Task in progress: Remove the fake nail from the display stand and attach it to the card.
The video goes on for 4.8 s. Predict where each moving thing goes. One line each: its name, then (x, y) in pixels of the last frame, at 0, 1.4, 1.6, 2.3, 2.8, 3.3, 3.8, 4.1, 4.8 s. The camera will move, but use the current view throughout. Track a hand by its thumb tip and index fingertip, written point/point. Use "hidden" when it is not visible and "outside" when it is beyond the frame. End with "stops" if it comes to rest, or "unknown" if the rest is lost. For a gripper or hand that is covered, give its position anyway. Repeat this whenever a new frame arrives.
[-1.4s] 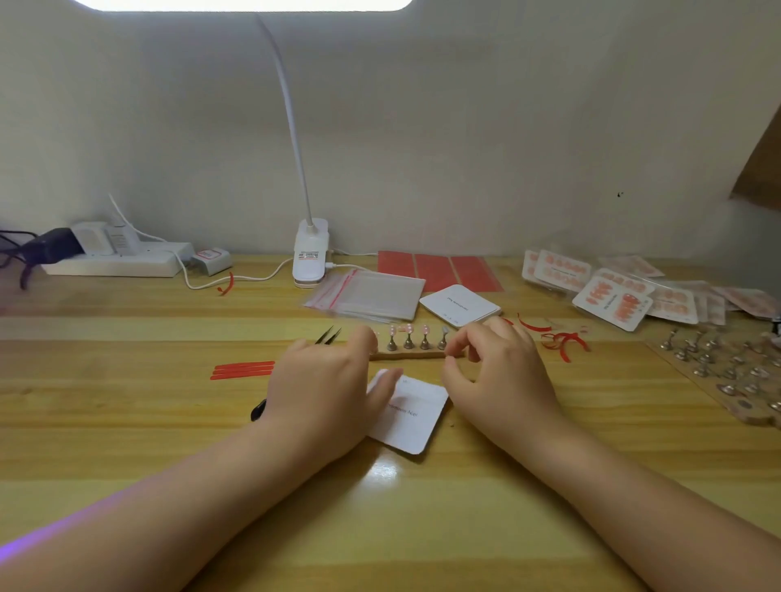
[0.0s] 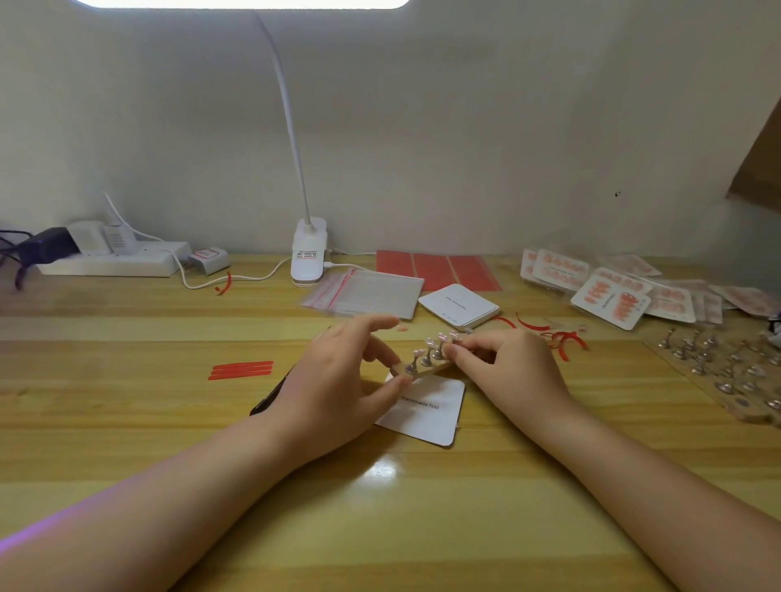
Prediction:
metal nail holder peg: (449, 348) (413, 358) (412, 359) (441, 343) stops
metal nail holder peg: (438, 352) (419, 348) stops
metal nail holder peg: (427, 359) hidden hidden (400, 352) stops
pink fake nail: (453, 337) (405, 355) (403, 355) (369, 342) (366, 337) (404, 357) (410, 353) (406, 347) (389, 349)
pink fake nail: (442, 338) (419, 336) stops
pink fake nail: (430, 344) (400, 339) stops
left hand: (407, 378)/(401, 319) (406, 363)/(410, 313) (398, 355)/(402, 301) (364, 335)/(362, 306) (364, 333)/(360, 302) (406, 358)/(401, 317) (410, 368)/(413, 318) (408, 361)/(401, 318) (396, 356)/(390, 317)
right hand: (447, 346)/(447, 357) (418, 365)/(416, 362) (418, 368)/(416, 367) (441, 339)/(443, 348) (438, 350)/(444, 357) (414, 367)/(404, 362) (412, 354)/(408, 365) (418, 346)/(418, 375) (437, 456)/(438, 381)

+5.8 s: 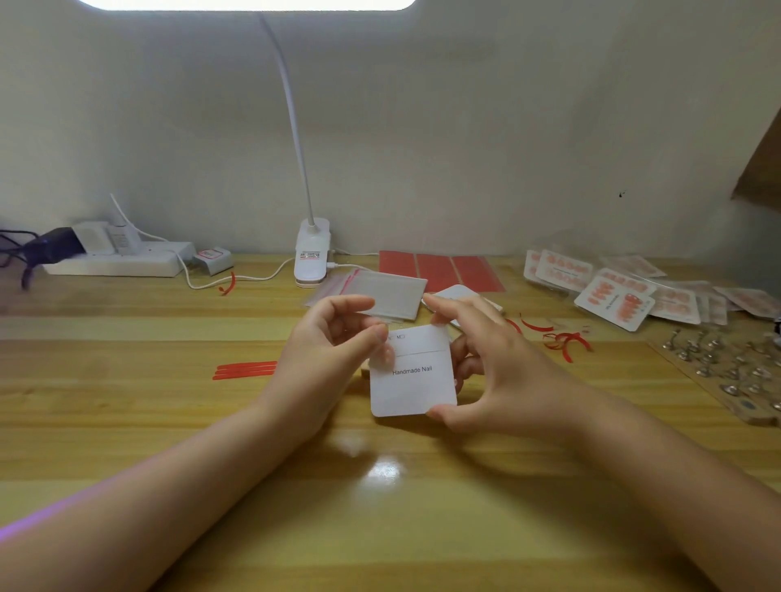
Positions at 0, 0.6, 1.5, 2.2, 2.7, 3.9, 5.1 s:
white Handmade Nail card: (412, 371) (407, 335) (441, 272) (427, 281) (428, 280) (413, 396) (405, 411)
metal nail holder peg: (405, 354) (405, 354) (405, 354) (405, 354) (405, 354) hidden (422, 359)
pink fake nail: (382, 327) (379, 295) (415, 240) (411, 251) (414, 254) hidden hidden
pink fake nail: (405, 341) (405, 341) (405, 341) (405, 341) (405, 341) hidden (422, 345)
left hand: (382, 328)/(373, 301) (380, 303)/(367, 277) (403, 242)/(399, 230) (401, 253)/(398, 263) (405, 235)/(382, 216) (415, 358)/(420, 337) (408, 371)/(404, 313)
right hand: (423, 414)/(415, 295) (416, 373)/(434, 292) (452, 270)/(434, 258) (437, 276)/(422, 262) (441, 275)/(426, 260) (457, 314)/(469, 294) (428, 349)/(435, 364)

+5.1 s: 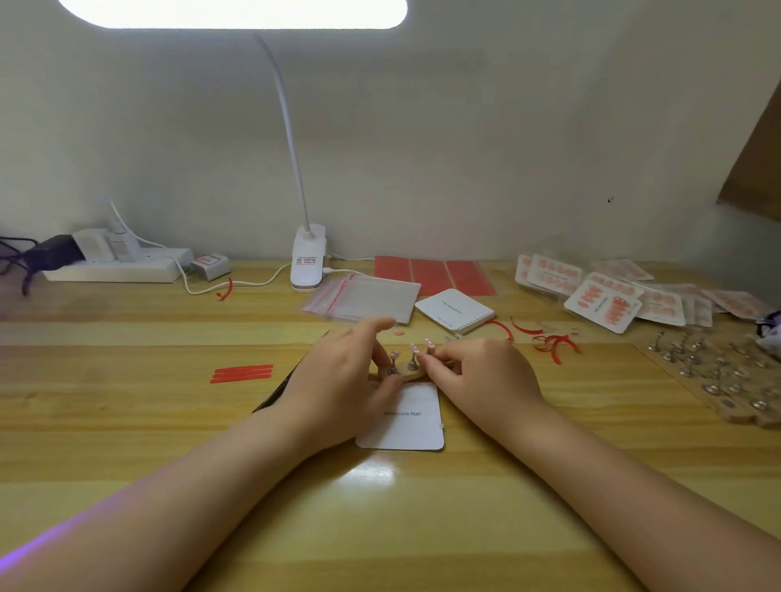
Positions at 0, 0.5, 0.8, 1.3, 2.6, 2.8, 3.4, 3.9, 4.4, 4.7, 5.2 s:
white Handmade Nail card: (400, 415) (400, 415) (400, 415) (400, 415) (400, 415) (400, 415) (400, 415) (400, 415) (396, 411) (400, 406) (389, 379)
metal nail holder peg: (431, 354) (429, 348) (421, 348) (407, 358) (416, 354) (419, 355) (421, 353) (423, 351) (423, 351) (423, 351) hidden
pink fake nail: hidden (388, 395) (388, 395) (388, 395) (388, 395) (388, 395) (388, 395) (388, 395) (391, 393) (394, 388) (382, 361)
pink fake nail: (430, 344) (428, 340) (420, 340) (401, 351) (403, 341) (406, 343) (407, 339) (398, 332) (389, 342) (383, 335) (378, 323)
left hand: (400, 374)/(397, 317) (392, 358)/(383, 312) (396, 346)/(388, 293) (401, 339)/(399, 313) (405, 340)/(400, 323) (411, 347)/(402, 325) (410, 343)/(403, 309) (404, 339)/(393, 318) (391, 341)/(371, 318) (390, 333)/(368, 300) (377, 329)/(371, 288)
right hand: (420, 352)/(427, 367) (423, 348)/(425, 356) (422, 345)/(420, 347) (412, 363)/(409, 357) (405, 359)/(395, 342) (406, 363)/(398, 337) (409, 348)/(403, 328) (411, 351)/(410, 339) (403, 437)/(414, 372) (409, 440)/(416, 370) (393, 423)/(401, 335)

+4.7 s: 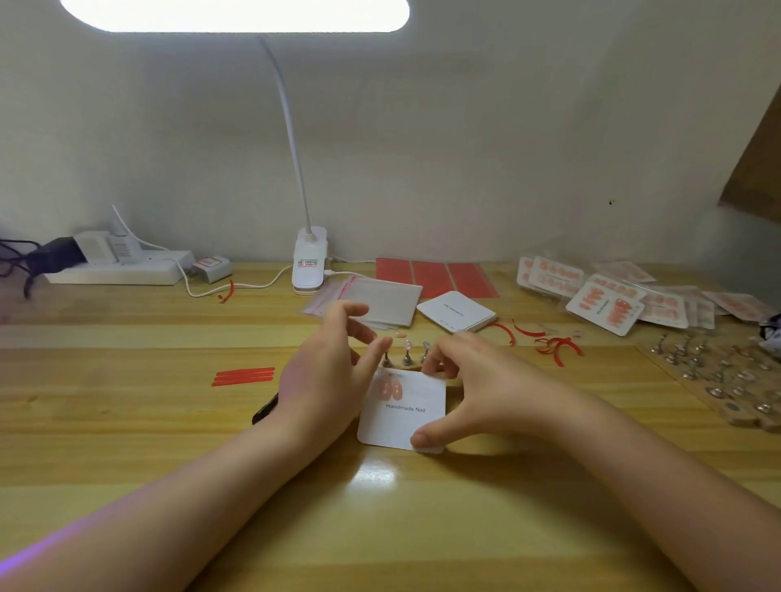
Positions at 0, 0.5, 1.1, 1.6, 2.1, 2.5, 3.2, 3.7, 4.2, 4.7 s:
white Handmade Nail card: (403, 409) (392, 382) (408, 325) (410, 306) (406, 308) (408, 306) (405, 305) (431, 315) (430, 325) (433, 329)
pink fake nail: (397, 391) (385, 364) (397, 302) hidden hidden hidden hidden (408, 289) (407, 302) (409, 307)
pink fake nail: (386, 338) (381, 326) (372, 258) (412, 274) (407, 273) (409, 276) (406, 277) (423, 290) (421, 302) (422, 308)
left hand: (392, 336)/(371, 303) (379, 332)/(374, 290) (374, 261)/(370, 251) (403, 281)/(396, 272) (395, 279)/(394, 273) (399, 274)/(395, 263) (401, 277)/(397, 273) (396, 279)/(389, 246) (400, 294)/(401, 270) (400, 297)/(396, 277)
right hand: (412, 443)/(419, 373) (396, 426)/(403, 337) (420, 319)/(411, 299) (419, 293)/(408, 283) (410, 302)/(401, 278) (415, 292)/(405, 277) (422, 298)/(400, 275) (434, 289)/(425, 289) (442, 298)/(426, 309) (429, 304)/(424, 300)

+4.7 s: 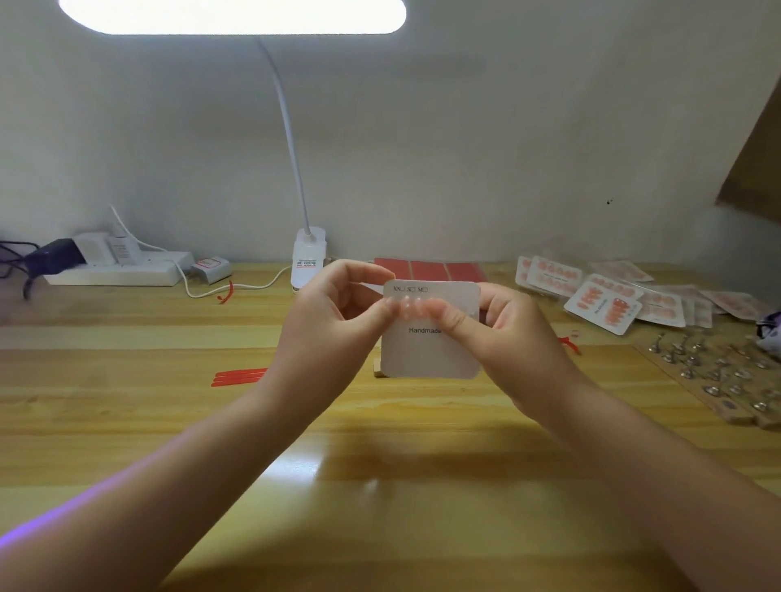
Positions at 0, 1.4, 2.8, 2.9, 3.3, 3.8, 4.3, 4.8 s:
white Handmade Nail card: (431, 330) (412, 423) stops
pink fake nail: (406, 308) (394, 409) stops
pink fake nail: (420, 309) (404, 405) stops
pink fake nail: hidden (420, 347) (412, 348) (409, 347) (406, 350) (404, 350) (403, 347) (400, 345)
left hand: (398, 298)/(393, 278) (402, 367)/(397, 327) (422, 364)/(410, 328) (417, 362)/(406, 326) (412, 356)/(406, 326) (406, 350)/(403, 327) (399, 349)/(397, 325) (399, 344)/(393, 321)
right hand: (427, 304)/(422, 300) (423, 358)/(426, 362) (414, 364)/(414, 356) (411, 363)/(412, 355) stops

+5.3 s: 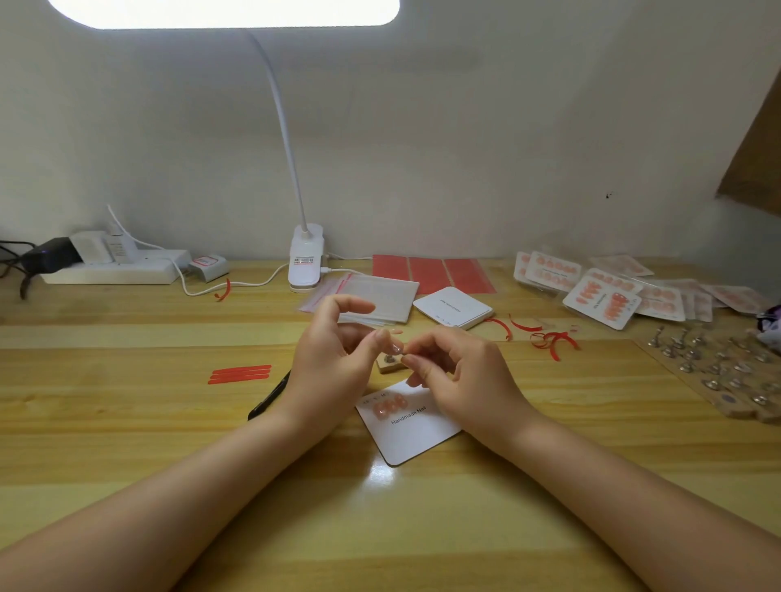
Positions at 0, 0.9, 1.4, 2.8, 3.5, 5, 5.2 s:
black tweezers: (284, 382) (284, 382) hidden (315, 349) (383, 271) (389, 278) (390, 278)
metal nail holder peg: (399, 352) (422, 326) (412, 348) stops
pink fake nail: (389, 339) (357, 283) (374, 296) (426, 299) (441, 267) stops
left hand: (388, 328)/(375, 307) (342, 275)/(336, 254) (360, 288)/(358, 269) (300, 345)/(303, 354) (374, 276)/(385, 273) (358, 286)/(375, 284) (360, 287)/(378, 281)
right hand: (406, 359)/(402, 357) (422, 334)/(417, 332) (407, 347)/(406, 350) (434, 294)/(418, 286) (453, 273)/(441, 258) (450, 270)/(436, 270) (456, 267)/(442, 265)

